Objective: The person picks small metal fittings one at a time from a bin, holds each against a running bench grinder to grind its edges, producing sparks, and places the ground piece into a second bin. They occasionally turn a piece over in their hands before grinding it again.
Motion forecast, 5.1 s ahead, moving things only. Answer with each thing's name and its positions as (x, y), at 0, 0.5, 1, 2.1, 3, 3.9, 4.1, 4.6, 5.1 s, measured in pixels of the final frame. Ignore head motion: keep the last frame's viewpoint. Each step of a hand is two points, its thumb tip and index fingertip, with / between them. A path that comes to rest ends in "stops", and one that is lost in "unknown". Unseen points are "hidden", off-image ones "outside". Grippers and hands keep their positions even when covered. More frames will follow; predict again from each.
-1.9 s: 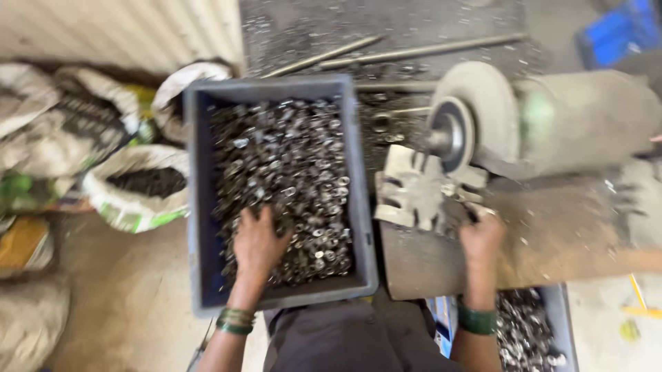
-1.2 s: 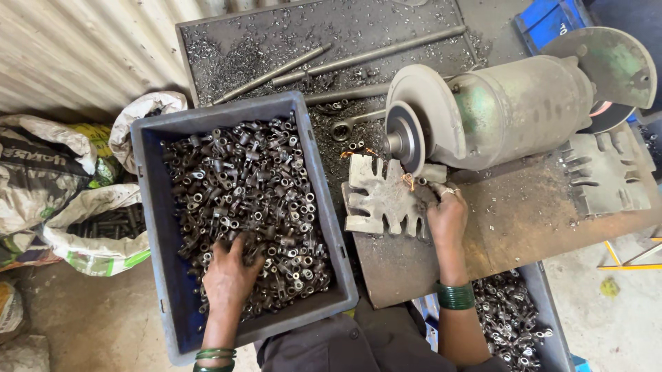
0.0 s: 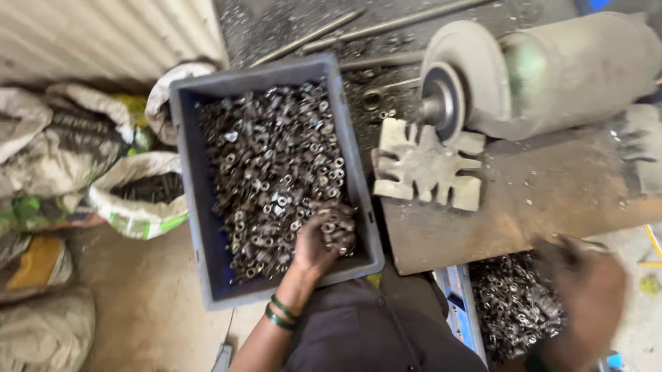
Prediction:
small metal fitting: hidden (362, 230) (452, 167) (446, 152) hidden hidden hidden hidden hidden
small metal fitting: hidden hidden hidden (340, 215) (341, 208) (461, 164) (456, 169) (453, 154) (458, 153)
handful of dark metal fittings: (335, 229) (350, 227) (343, 234) (344, 239) (352, 233) hidden hidden hidden hidden
left hand: (326, 211)/(334, 205) (358, 231)/(360, 219) (334, 224)/(342, 212) (338, 223)/(347, 217) (349, 219)/(353, 209) (348, 212)/(333, 186) (338, 217)/(328, 196) (329, 217)/(336, 205) (358, 243)/(358, 222)
right hand: (537, 239)/(552, 238) (370, 249)/(370, 227) (463, 185)/(463, 166) (462, 174)/(460, 155) (526, 244)/(535, 238) (475, 179)/(472, 161) (471, 187)/(468, 168) (468, 176)/(467, 155) (468, 170)/(469, 155)

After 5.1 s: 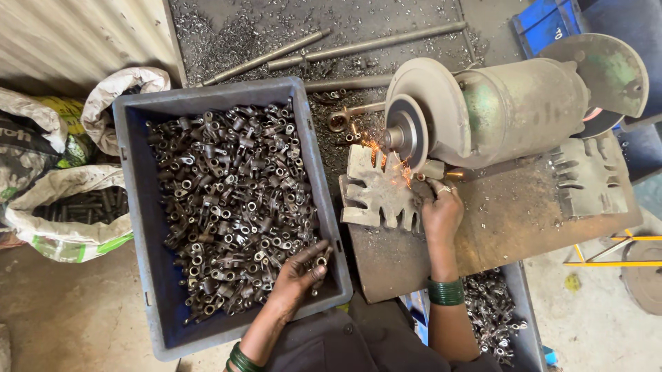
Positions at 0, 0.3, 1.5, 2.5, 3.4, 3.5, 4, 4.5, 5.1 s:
small metal fitting: (322, 260) (324, 257) (438, 203) (413, 195) (415, 174) (415, 174) (412, 176) (472, 233) hidden
small metal fitting: hidden hidden hidden hidden hidden hidden (280, 212) (319, 246) (373, 232)
left hand: (324, 268)/(324, 245) (321, 266)/(322, 249) (343, 231)/(326, 195) (306, 208)/(269, 166) (277, 202)/(269, 185) (275, 201)/(269, 185) (269, 203)/(294, 203) (307, 242)/(318, 253) (329, 246)/(337, 244)
right hand: (429, 193)/(430, 179) (426, 194)/(430, 179) (436, 220)/(441, 197) (424, 214)/(421, 191) (429, 193)/(428, 174) (429, 193)/(428, 174) (423, 196)/(424, 178) (461, 251)/(479, 234) (402, 250)/(385, 226)

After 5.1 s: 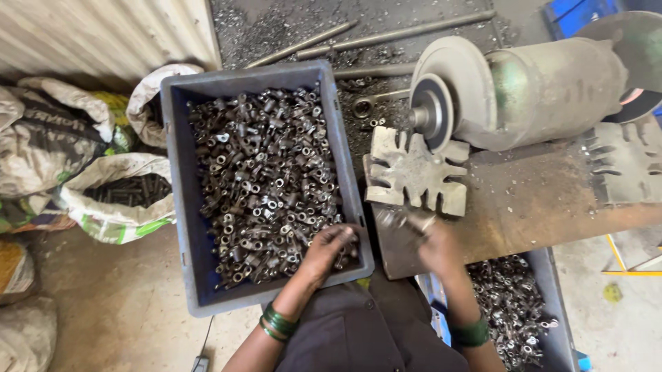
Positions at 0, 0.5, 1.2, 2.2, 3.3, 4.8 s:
small metal fitting: (395, 219) (440, 169) (435, 163) hidden hidden hidden
small metal fitting: hidden (343, 237) (340, 240) (374, 242) (434, 165) (412, 160)
left hand: (351, 232)/(359, 231) (330, 228)/(334, 215) (325, 234)/(326, 223) (372, 235)/(367, 226) (326, 181)/(308, 158) (323, 139)/(320, 128)
right hand: (425, 239)/(407, 213) (450, 188)/(450, 171) (447, 185)/(447, 166) (390, 254)/(390, 230) (447, 182)/(450, 164) (399, 162)/(416, 155)

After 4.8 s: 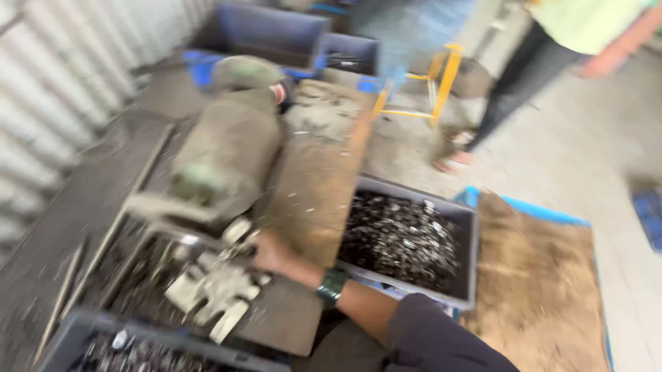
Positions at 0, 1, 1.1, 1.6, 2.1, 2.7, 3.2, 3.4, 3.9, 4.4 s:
small metal fitting: hidden (281, 214) (287, 204) (292, 230) (293, 228) (276, 231) (257, 229) (256, 228) (254, 230) (323, 212)
left hand: (165, 328)/(155, 322) (240, 332)/(232, 336) (251, 320)/(226, 315) (260, 318)/(231, 308) (263, 316)/(238, 307) (186, 345)/(160, 351) (184, 359)/(157, 369) (180, 356)/(156, 367) outside/(149, 362) (246, 362)/(237, 352)
right hand: (232, 262)/(236, 243) (283, 227)/(275, 218) (289, 213)/(283, 204) (289, 240)/(283, 226) (306, 233)/(286, 223) (298, 230)/(281, 222) (279, 229)/(263, 220) (278, 227)/(261, 218) (275, 231)/(262, 221) (338, 224)/(335, 210)

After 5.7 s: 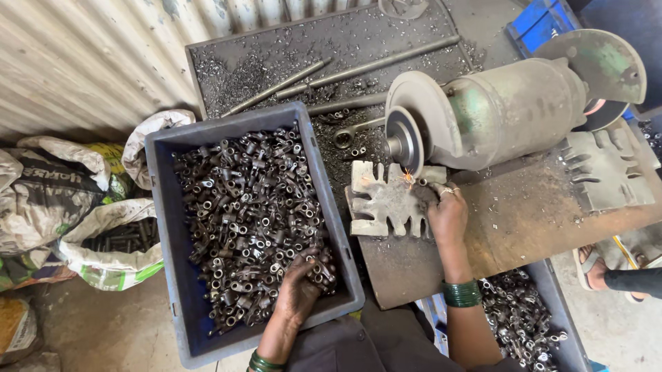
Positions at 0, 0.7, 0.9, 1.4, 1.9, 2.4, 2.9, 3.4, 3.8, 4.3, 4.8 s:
small metal fitting: (420, 182) (444, 202) hidden hidden hidden hidden hidden hidden hidden hidden hidden
small metal fitting: hidden hidden hidden hidden (384, 255) (427, 200) (423, 187) (423, 184) (429, 187) (414, 182) (446, 219)
left hand: (314, 262)/(317, 247) (240, 361)/(232, 354) unknown
right hand: (436, 201)/(434, 182) (457, 209)/(466, 200) (540, 259)/(552, 248) (406, 259)/(399, 238) (401, 246)/(392, 241) (447, 220)/(442, 201) (438, 208)/(437, 187) (436, 201)/(434, 185) (431, 199)/(437, 192) (425, 191)/(427, 180) (444, 228)/(457, 225)

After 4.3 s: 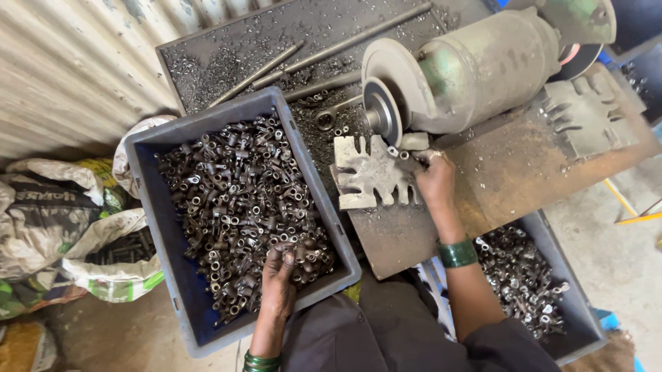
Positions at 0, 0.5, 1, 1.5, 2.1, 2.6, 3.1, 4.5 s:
small metal fitting: (402, 155) (438, 187) hidden hidden hidden hidden hidden hidden
small metal fitting: hidden hidden hidden hidden (343, 234) (363, 218) (408, 164) (403, 168)
left hand: (290, 252)/(293, 246) (265, 256)/(269, 250) (327, 221)/(319, 190) (336, 225)/(323, 191) (350, 234)/(351, 227) (337, 227)/(341, 220) (329, 249)/(321, 229) (335, 260)/(323, 248)
right hand: (414, 162)/(415, 151) (437, 196)/(450, 191) (399, 212)/(398, 177) (389, 201)/(402, 176) (359, 259)/(358, 233) (377, 227)/(373, 207) (419, 179)/(419, 164) (410, 177)/(414, 168)

